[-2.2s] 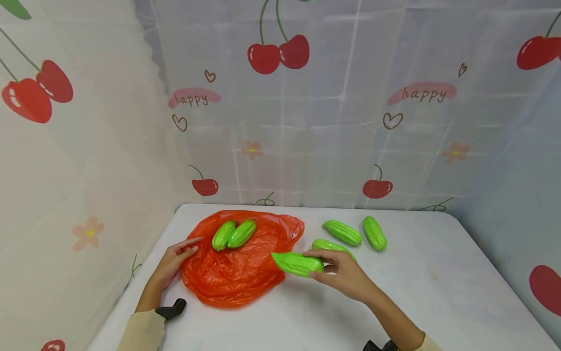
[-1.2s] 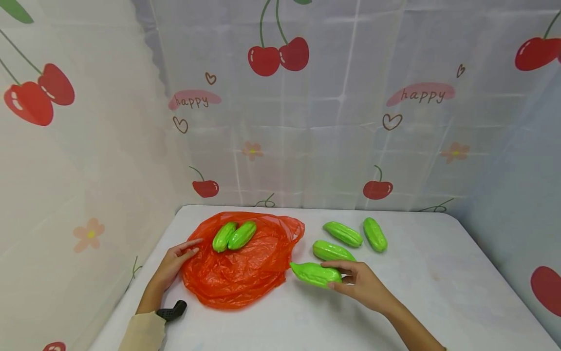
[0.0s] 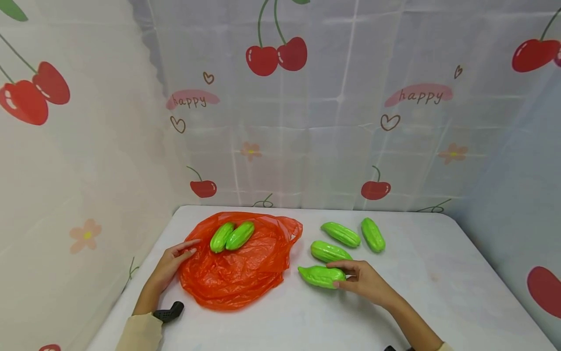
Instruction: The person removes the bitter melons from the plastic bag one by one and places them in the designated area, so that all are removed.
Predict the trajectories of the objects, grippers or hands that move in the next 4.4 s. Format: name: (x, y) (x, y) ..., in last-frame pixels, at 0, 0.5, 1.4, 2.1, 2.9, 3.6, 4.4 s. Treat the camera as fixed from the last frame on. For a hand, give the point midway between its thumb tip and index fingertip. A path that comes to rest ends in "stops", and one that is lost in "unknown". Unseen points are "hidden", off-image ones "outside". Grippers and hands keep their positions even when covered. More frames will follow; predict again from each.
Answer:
right hand: (332, 275) (334, 276) (337, 279) (339, 278) (346, 272) (337, 276) (316, 294)

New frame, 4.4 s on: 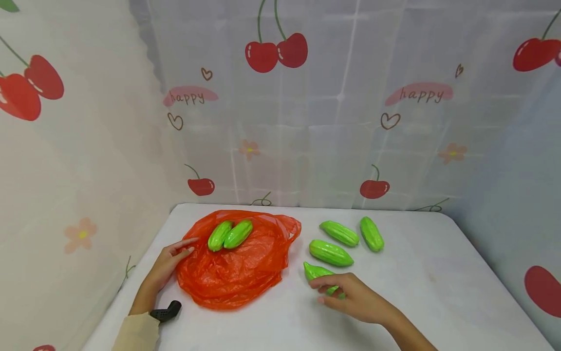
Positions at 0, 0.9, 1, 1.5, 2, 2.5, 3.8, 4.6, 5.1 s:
green bitter melon: (238, 234) (238, 234) (238, 234) (238, 234) (238, 234) (238, 234) (235, 240) (235, 243) (231, 246)
right hand: (315, 294) (272, 267) (269, 266) (254, 252) (244, 239) (237, 238) (239, 239) (239, 244) (236, 246)

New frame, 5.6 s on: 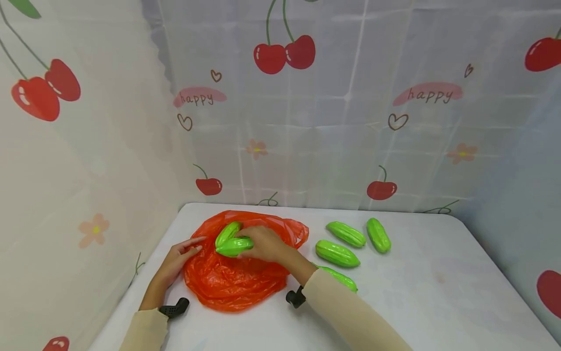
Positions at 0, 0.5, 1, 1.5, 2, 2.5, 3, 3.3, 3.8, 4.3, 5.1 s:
green bitter melon: (236, 247) (240, 251) (241, 252) (246, 255) (258, 257) (275, 255) (298, 250) (312, 251) (327, 255) (340, 252) (355, 245)
right hand: (238, 247) (241, 252) (242, 253) (248, 255) (259, 257) (274, 254) (298, 250) (311, 250) (325, 255) (340, 251) (356, 245)

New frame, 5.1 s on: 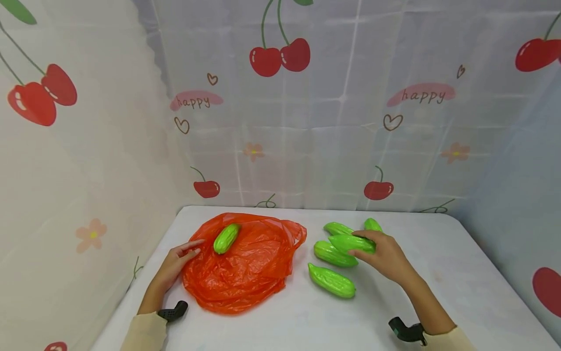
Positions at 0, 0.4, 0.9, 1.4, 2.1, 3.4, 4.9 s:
green bitter melon: (352, 245) (358, 245) (362, 246) (364, 249) (365, 251) (364, 255) (364, 258)
right hand: (354, 245) (358, 244) (364, 245) (366, 245) (368, 248) (365, 251) (371, 247)

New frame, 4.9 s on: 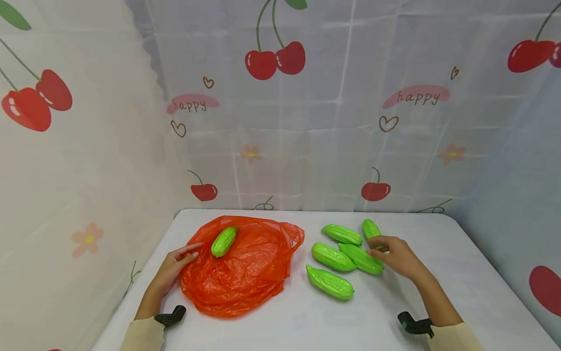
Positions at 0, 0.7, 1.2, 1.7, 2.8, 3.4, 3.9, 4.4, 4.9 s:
right hand: (369, 248) (364, 243) (360, 247) (347, 250) (292, 243) (267, 235) (255, 235) (241, 239) (231, 239)

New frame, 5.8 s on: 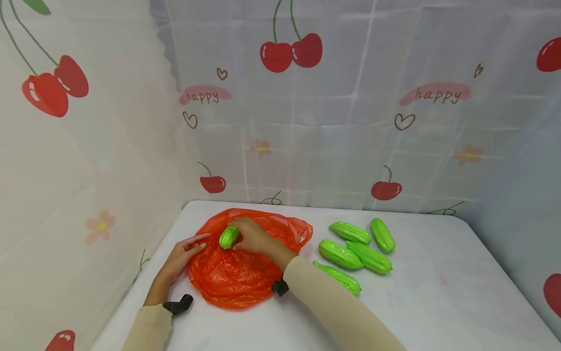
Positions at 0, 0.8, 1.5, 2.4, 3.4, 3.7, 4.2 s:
green bitter melon: (231, 235) (232, 238) (233, 239) (234, 237) (234, 244) (237, 245) (243, 244)
right hand: (233, 236) (237, 234) (238, 238) (235, 237) (236, 243) (238, 244) (245, 244)

